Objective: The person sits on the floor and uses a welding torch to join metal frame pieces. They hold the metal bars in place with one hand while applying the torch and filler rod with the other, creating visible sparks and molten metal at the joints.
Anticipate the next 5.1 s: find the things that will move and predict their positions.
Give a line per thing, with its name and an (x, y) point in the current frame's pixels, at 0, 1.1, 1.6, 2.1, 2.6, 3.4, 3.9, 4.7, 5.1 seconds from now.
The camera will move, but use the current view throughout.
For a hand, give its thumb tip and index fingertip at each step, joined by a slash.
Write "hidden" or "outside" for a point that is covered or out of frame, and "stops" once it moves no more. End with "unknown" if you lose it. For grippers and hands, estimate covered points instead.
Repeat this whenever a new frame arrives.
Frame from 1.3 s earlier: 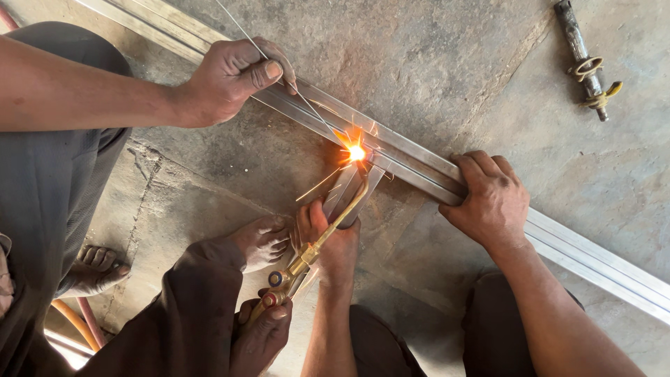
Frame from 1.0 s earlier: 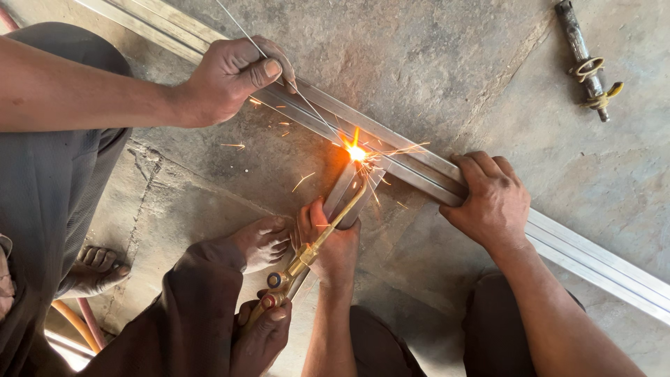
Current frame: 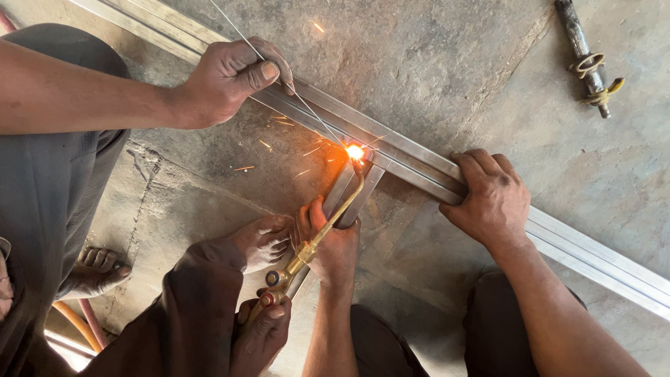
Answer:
left hand: (353, 209)/(323, 199) (350, 210)/(321, 199) (352, 212)/(319, 199) (354, 218)/(318, 199) (353, 215)/(319, 199) (357, 216)/(319, 204) (376, 257)/(328, 231) (514, 364)/(461, 353) outside
right hand: (446, 203)/(454, 159) (447, 203)/(453, 157) (446, 203)/(454, 158) (446, 204)/(455, 159) (446, 204)/(455, 157) (547, 134)/(612, 98) outside unknown

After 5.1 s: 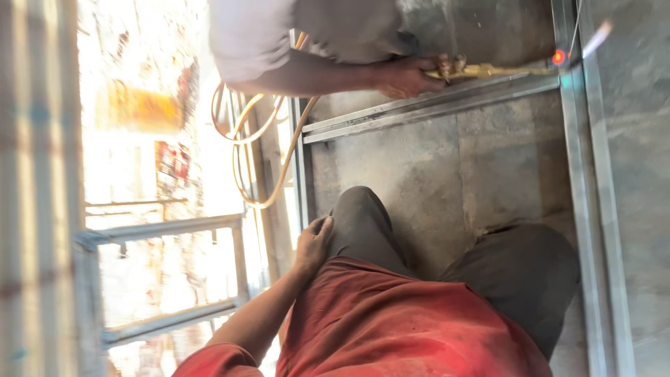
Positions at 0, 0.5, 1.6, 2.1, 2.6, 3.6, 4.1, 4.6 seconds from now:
wooden-handled ball-peen hammer: hidden hidden (377, 219) (415, 244) (428, 242) (318, 132) (321, 127) (332, 143)
left hand: (332, 220)/(329, 217) (303, 188)/(292, 178) (285, 164)/(275, 163) (226, 183)/(245, 170) (269, 182)/(268, 178) (332, 137)/(326, 125) (344, 146)/(336, 128) (322, 151)/(319, 135)
right hand: (490, 175)/(501, 166) (444, 203)/(460, 197) (343, 193)/(353, 199) (392, 216)/(396, 224) (402, 218)/(404, 224) (292, 133)/(298, 128) (301, 126)/(312, 119) (312, 143)/(317, 146)

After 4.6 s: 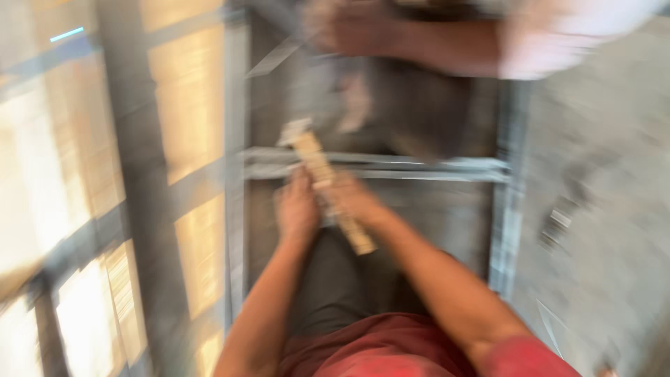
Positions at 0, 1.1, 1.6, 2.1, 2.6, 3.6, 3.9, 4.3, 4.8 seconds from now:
wooden-handled ball-peen hammer: (327, 184) (364, 149) stops
left hand: (312, 193)/(306, 167) (251, 247)/(223, 248) (255, 246)/(225, 254) (252, 248)/(224, 245) (247, 248)/(216, 247) stops
right hand: (317, 189)/(317, 190) (298, 185)/(315, 154) (305, 175)/(312, 144) (291, 185)/(303, 146) (294, 195)/(312, 147) (291, 183)/(313, 151) stops

